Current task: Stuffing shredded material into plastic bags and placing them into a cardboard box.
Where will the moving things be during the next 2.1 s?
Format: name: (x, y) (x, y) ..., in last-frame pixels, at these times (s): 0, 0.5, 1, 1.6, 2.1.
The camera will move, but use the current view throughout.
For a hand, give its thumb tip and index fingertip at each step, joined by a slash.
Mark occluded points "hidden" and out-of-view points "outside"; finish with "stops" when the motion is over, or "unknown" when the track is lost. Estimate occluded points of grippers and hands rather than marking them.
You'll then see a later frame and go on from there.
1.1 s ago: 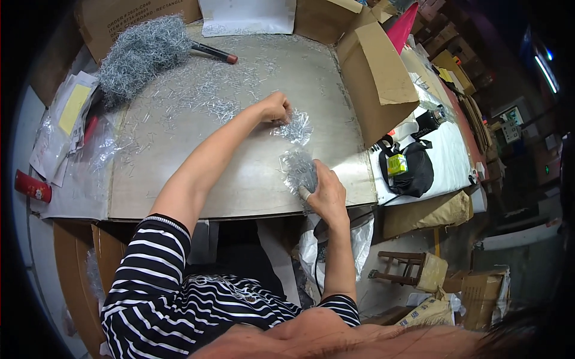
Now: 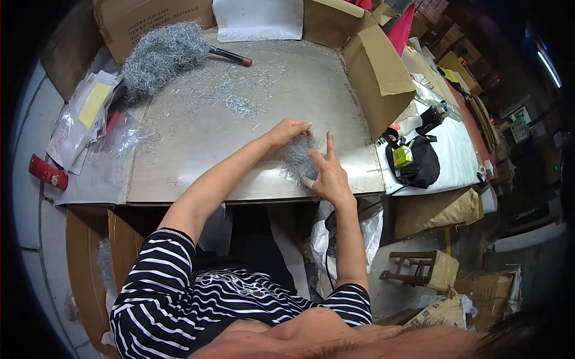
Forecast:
clear bags of silver shreds: (301, 159) (291, 157) (292, 148) (94, 285) (129, 295)
left hand: (308, 123)/(309, 137) (296, 118)/(306, 135) (134, 211)/(149, 216) (121, 307)/(123, 304) (137, 315)/(137, 316)
right hand: (307, 177)/(311, 151) (303, 173)/(303, 151) (292, 166)/(300, 139) (99, 292)/(96, 282) (137, 302)/(132, 289)

